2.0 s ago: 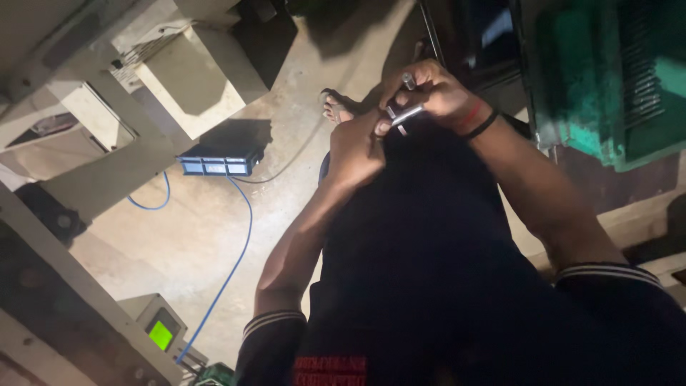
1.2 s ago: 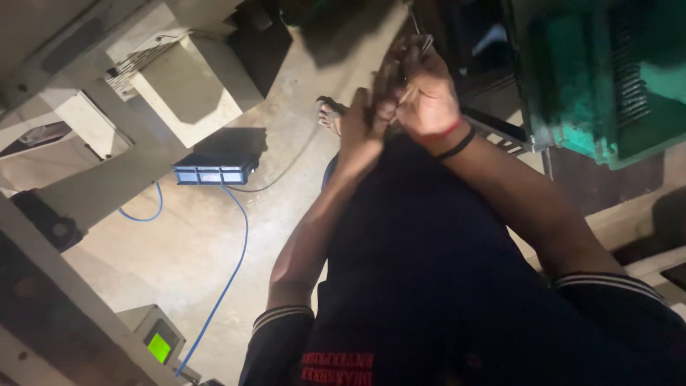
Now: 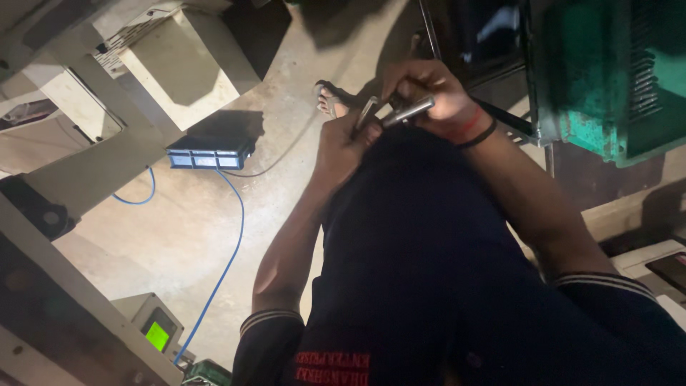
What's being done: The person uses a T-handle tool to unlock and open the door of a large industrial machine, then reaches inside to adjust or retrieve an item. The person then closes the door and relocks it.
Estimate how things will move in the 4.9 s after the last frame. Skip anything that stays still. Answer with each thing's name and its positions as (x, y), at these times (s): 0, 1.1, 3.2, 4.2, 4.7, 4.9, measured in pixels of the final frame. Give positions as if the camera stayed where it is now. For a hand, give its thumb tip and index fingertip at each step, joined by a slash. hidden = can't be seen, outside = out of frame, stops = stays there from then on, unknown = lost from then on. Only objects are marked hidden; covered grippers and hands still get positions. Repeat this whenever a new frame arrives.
metal T-handle tool: (392, 116) (379, 39) hidden hidden hidden hidden
left hand: (377, 126)/(375, 125) (402, 32)/(382, 50) outside outside (366, 51)/(360, 50) (362, 59)/(360, 57)
right hand: (403, 89)/(388, 99) outside unknown

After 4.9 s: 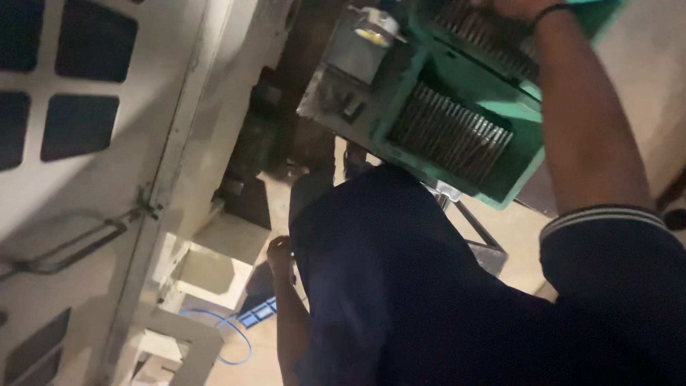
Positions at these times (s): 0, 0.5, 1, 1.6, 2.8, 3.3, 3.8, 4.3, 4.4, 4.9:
metal T-handle tool: hidden hidden hidden hidden (409, 89) (183, 166) (104, 204) (107, 213) (106, 216) (109, 209)
cream sliding machine door with vents: (54, 311) (54, 311) (54, 311) (54, 311) outside outside outside outside stops
left hand: (288, 230)/(288, 226) (282, 223)/(282, 222) (293, 269)/(293, 267) (303, 280)/(302, 280) (3, 225)/outside (7, 209)/outside (5, 209)/outside outside outside outside

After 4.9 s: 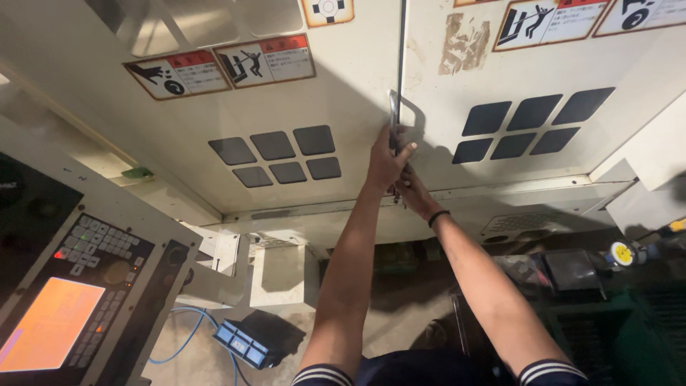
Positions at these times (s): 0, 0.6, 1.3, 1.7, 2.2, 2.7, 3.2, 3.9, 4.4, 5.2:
metal T-handle tool: (404, 186) (401, 187) (400, 182) (420, 158) (407, 178) (409, 181) (408, 181) (415, 177) stops
cream sliding machine door with vents: (268, 112) (267, 111) (270, 109) (271, 109) (272, 102) (273, 98) (271, 99) (273, 96) (270, 93) (270, 90)
cream sliding machine door with vents: (544, 77) (544, 77) (544, 77) (544, 77) (544, 77) (544, 77) (544, 77) (446, 119) (442, 127) (442, 132)
left hand: (415, 145)/(404, 128) (414, 143)/(403, 127) (415, 142)/(401, 123) (417, 139)/(402, 120) (419, 138)/(400, 114) (420, 141)/(396, 111) (418, 141)/(393, 112) (417, 141)/(386, 106) (418, 141)/(387, 107) (420, 138)/(384, 102)
right hand: (389, 175)/(393, 150) (387, 179)/(379, 167) (386, 177)/(387, 159) (410, 152)/(401, 153) (388, 169)/(390, 156) (390, 174)/(389, 162) (389, 174)/(393, 159) (397, 170)/(394, 164) (400, 167)/(400, 164) (403, 168)/(403, 158)

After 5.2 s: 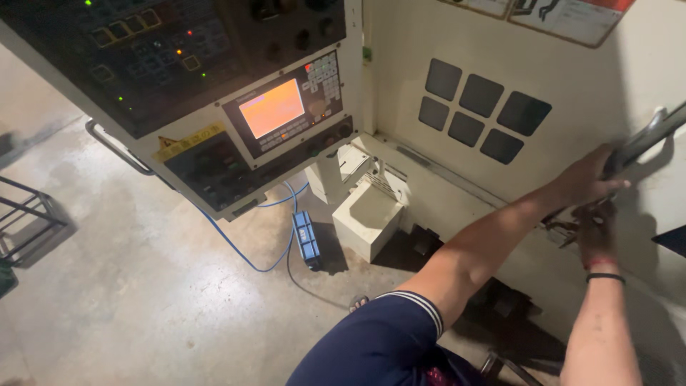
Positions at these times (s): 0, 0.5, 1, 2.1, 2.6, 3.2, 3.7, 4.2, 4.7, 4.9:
metal T-handle tool: (591, 220) (593, 219) (591, 229) (593, 229) (596, 232) (592, 232) (592, 230) (592, 231) (599, 231) (593, 225)
cream sliding machine door with vents: (495, 56) (492, 57) (491, 66) (494, 77) (493, 83) (497, 77) (498, 64) (497, 68) (498, 62) (498, 61)
cream sliding machine door with vents: (672, 198) (665, 205) (648, 211) outside outside outside outside outside outside outside
left hand: (655, 182)/(644, 123) (655, 183)/(648, 120) (655, 183)/(646, 119) (644, 188)/(638, 135) (636, 192)/(633, 144) (641, 191)/(633, 141) (634, 192)/(632, 142) (635, 195)/(630, 145) (635, 192)/(633, 141) (633, 194)/(633, 139)
right hand: (581, 204)/(589, 196) (587, 208)/(594, 198) (582, 211)/(593, 199) (586, 211)/(595, 199) (584, 217)/(597, 201) (582, 213)/(591, 207) (585, 214)/(597, 200) (594, 212)/(594, 203) (597, 213)/(598, 202) (589, 209)/(589, 205)

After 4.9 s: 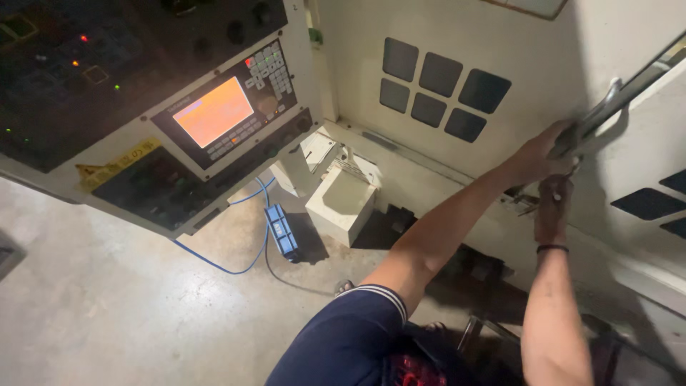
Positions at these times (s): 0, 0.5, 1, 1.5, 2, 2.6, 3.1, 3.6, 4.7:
cream sliding machine door with vents: (660, 148) (647, 152) (607, 180) (609, 176) (609, 173) (609, 171) (611, 168) (615, 167) (610, 171)
left hand: (589, 161)/(586, 105) (600, 157)/(590, 100) (604, 158)/(596, 98) (604, 157)/(596, 100) (604, 157)/(596, 98) (605, 158)/(596, 97) (604, 156)/(598, 97) (603, 155)/(598, 97) (608, 154)/(601, 89)

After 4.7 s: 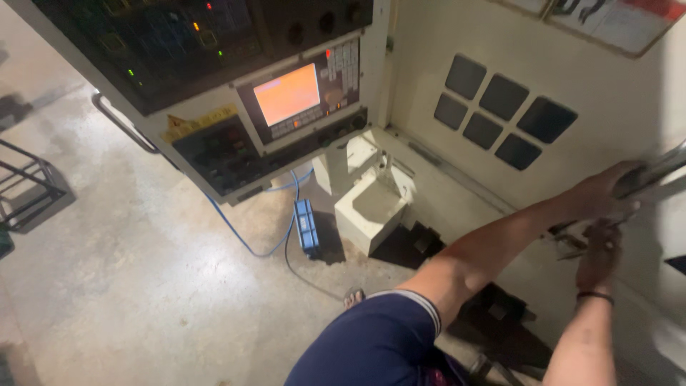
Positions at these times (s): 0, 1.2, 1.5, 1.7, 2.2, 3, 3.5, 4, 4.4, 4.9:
cream sliding machine door with vents: (671, 227) (669, 224) (675, 222) (675, 222) (676, 224) (680, 220) outside (677, 224) outside outside
left hand: (678, 204)/(680, 136) (675, 203)/(674, 143) (671, 207)/(671, 146) (670, 208)/(668, 148) (666, 210)/(668, 151) (665, 208)/(660, 149) (659, 206)/(657, 153) (675, 202)/(676, 142) (676, 201)/(670, 143) (647, 205)/(648, 168)
right hand: (591, 226)/(589, 221) (597, 225)/(593, 221) (599, 226)/(594, 222) (600, 226)/(594, 222) (598, 227)/(595, 222) (597, 224)/(596, 221) (600, 221)/(614, 217) (604, 219)/(606, 218) (607, 223)/(601, 214) (611, 223)/(616, 217)

